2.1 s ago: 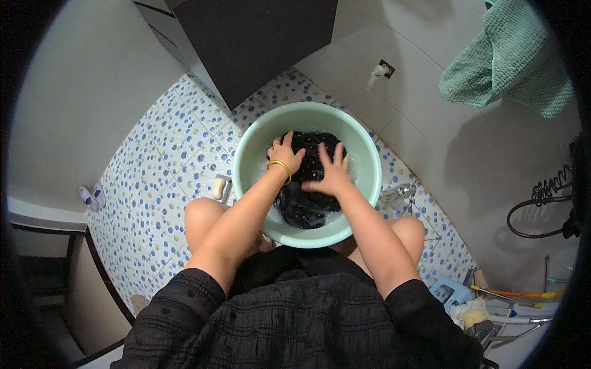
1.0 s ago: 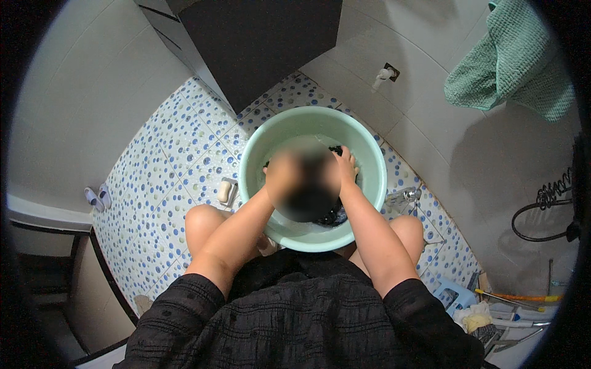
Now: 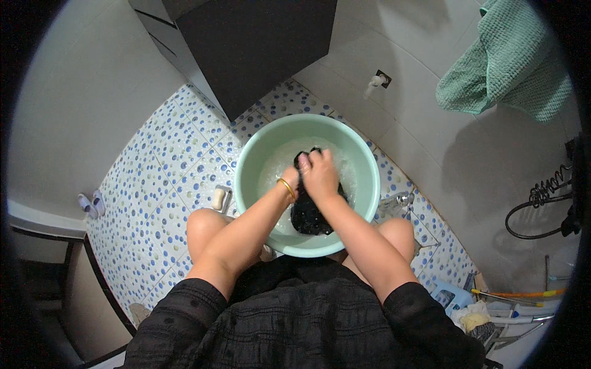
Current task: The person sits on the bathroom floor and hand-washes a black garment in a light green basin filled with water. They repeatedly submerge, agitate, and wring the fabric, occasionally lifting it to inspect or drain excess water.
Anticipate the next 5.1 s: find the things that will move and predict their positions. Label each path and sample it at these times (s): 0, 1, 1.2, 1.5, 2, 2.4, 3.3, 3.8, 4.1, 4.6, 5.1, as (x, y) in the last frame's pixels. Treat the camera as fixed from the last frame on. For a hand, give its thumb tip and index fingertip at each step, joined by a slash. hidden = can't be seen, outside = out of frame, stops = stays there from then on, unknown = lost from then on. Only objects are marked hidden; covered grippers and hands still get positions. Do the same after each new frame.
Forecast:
black dotted garment: (311, 201) (299, 201) (311, 199) (309, 200) (305, 195) (315, 199) (308, 182) (327, 184) (322, 185) (304, 190) (298, 181)
left hand: (301, 157)/(311, 162) (299, 154)/(311, 167) (306, 160)/(315, 167) (308, 171)/(298, 165) (295, 164)/(298, 163) (314, 164)/(322, 167) (304, 179)/(279, 178) (304, 142)/(322, 148) (296, 153)/(293, 141) (286, 180)/(286, 186) (280, 129)/(295, 144)
right hand: (300, 161)/(307, 163) (296, 176)/(301, 167) (293, 176)/(302, 180) (321, 165)/(330, 158) (308, 167)/(314, 160) (323, 155)/(327, 156) (331, 173)/(331, 170) (364, 150)/(340, 151) (354, 154)/(356, 154) (337, 190)/(343, 189) (314, 187)/(320, 171)

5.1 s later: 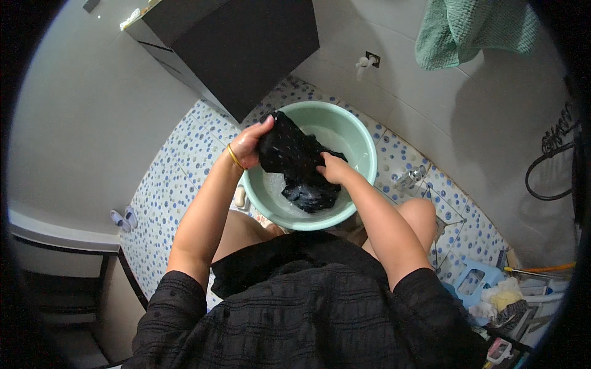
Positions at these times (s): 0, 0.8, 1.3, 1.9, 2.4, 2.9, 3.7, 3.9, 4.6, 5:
black dotted garment: (299, 161) (283, 119) (298, 167) (311, 160) (304, 169) (318, 158) (315, 176) (307, 175) (310, 174) (306, 181)
left hand: (268, 115)/(286, 126) (243, 51)/(273, 63) (294, 144)/(302, 148) (258, 142)/(258, 149) (231, 142)/(235, 142) (266, 184)/(258, 170) (302, 143)/(305, 145) (295, 141)/(308, 144) (298, 153)/(278, 148) (293, 141)/(305, 149)
right hand: (319, 168)/(325, 154) (324, 135)/(317, 131) (304, 156)/(303, 162) (349, 126)/(348, 134) (348, 149)/(371, 127) (378, 116)/(371, 116) (320, 148)/(324, 142) (290, 159)/(299, 158) (315, 155)/(329, 132) (294, 160)/(302, 154)

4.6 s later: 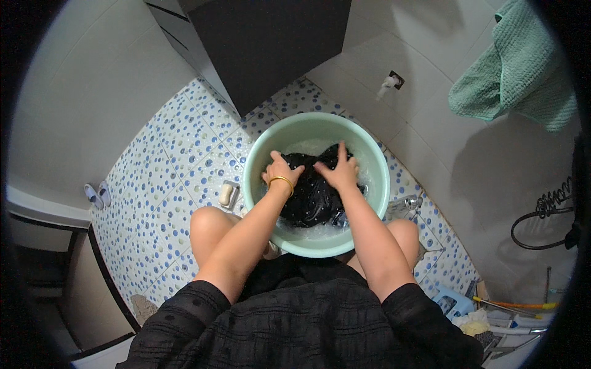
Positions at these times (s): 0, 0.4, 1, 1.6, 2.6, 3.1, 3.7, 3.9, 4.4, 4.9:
black dotted garment: (311, 189) (307, 195) (317, 188) (307, 178) (319, 181) (316, 179) (318, 170) (312, 175) (324, 186) (316, 182)
left hand: (303, 164)/(281, 154) (297, 149)/(307, 158) (307, 164)/(293, 147) (298, 146)/(316, 160) (278, 180)/(287, 165) (277, 129)/(285, 143) (291, 137)/(293, 141) (306, 157)/(287, 144) (299, 151)/(311, 154) (291, 143)/(298, 145)
right hand: (321, 170)/(339, 147) (299, 174)/(309, 168) (319, 190)/(339, 156) (289, 187)/(305, 178) (364, 167)/(359, 162) (355, 171)/(355, 163) (355, 144)/(355, 143) (321, 179)/(329, 157) (297, 169)/(306, 160) (330, 153)/(341, 150)

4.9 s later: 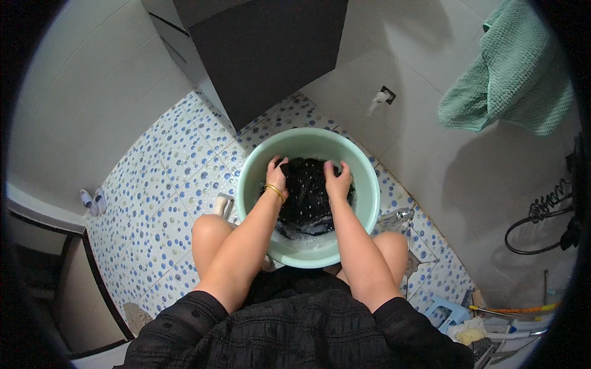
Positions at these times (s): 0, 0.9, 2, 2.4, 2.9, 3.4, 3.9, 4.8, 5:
black dotted garment: (307, 196) (306, 197) (308, 195) (316, 198) (304, 200) (306, 198) (300, 207) (298, 212) (296, 210)
left hand: (282, 158)/(290, 160) (295, 165)/(295, 163) (282, 153)/(288, 154) (274, 194)/(272, 151) (280, 172)/(266, 171) (274, 180)/(267, 175) (299, 172)/(286, 163) (297, 171)/(286, 163) (288, 162)/(303, 172)
right hand: (321, 167)/(332, 165) (318, 162)/(334, 156) (330, 188)/(344, 166) (389, 170)/(394, 152) (338, 205)/(347, 192) (364, 161)/(355, 162) (307, 192)/(310, 177) (302, 195)/(309, 172) (291, 182)/(295, 172)

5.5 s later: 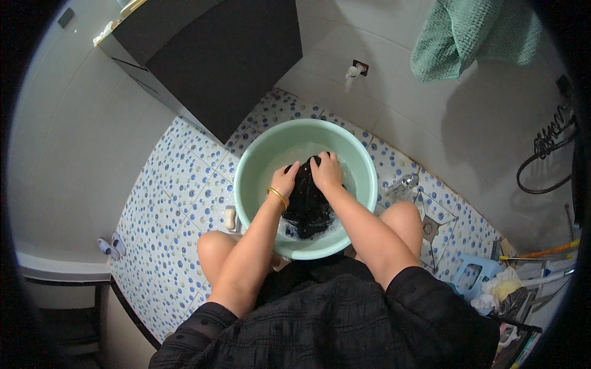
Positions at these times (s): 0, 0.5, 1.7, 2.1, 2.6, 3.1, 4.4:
black dotted garment: (308, 197) (304, 203) (302, 184) (306, 181) (301, 191) (307, 195) (311, 197)
left hand: (298, 163)/(297, 166) (284, 162)/(297, 170) (274, 173)/(260, 157) (276, 155)/(290, 148) (289, 149)/(308, 160) (291, 173)/(271, 162) (305, 161)/(311, 165)
right hand: (309, 161)/(319, 155) (297, 173)/(302, 163) (337, 169)/(341, 146) (348, 142)/(345, 132) (287, 175)/(296, 177) (308, 175)/(308, 155) (311, 147)/(317, 154)

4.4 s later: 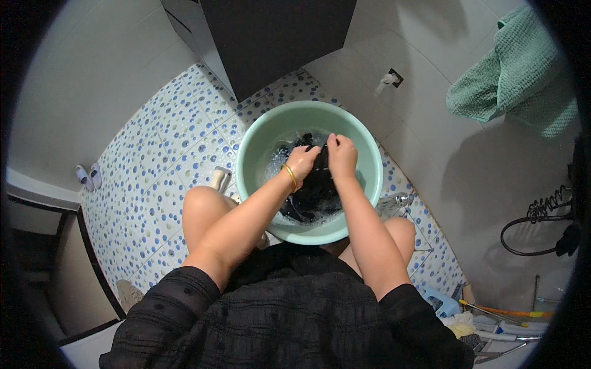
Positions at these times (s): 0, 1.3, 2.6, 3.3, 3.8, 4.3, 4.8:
black dotted garment: (313, 183) (319, 170) (308, 171) (310, 181) (310, 177) (305, 179) (306, 181)
left hand: (319, 145)/(322, 151) (282, 140)/(287, 138) (306, 142)/(311, 134) (310, 135)/(317, 143) (309, 147)/(302, 145) (303, 138)/(303, 135) (312, 137)/(316, 146)
right hand: (330, 133)/(333, 143) (367, 148)/(359, 139) (317, 147)/(316, 127) (321, 131)/(324, 141) (339, 139)/(342, 144) (312, 150)/(312, 142) (318, 140)/(320, 145)

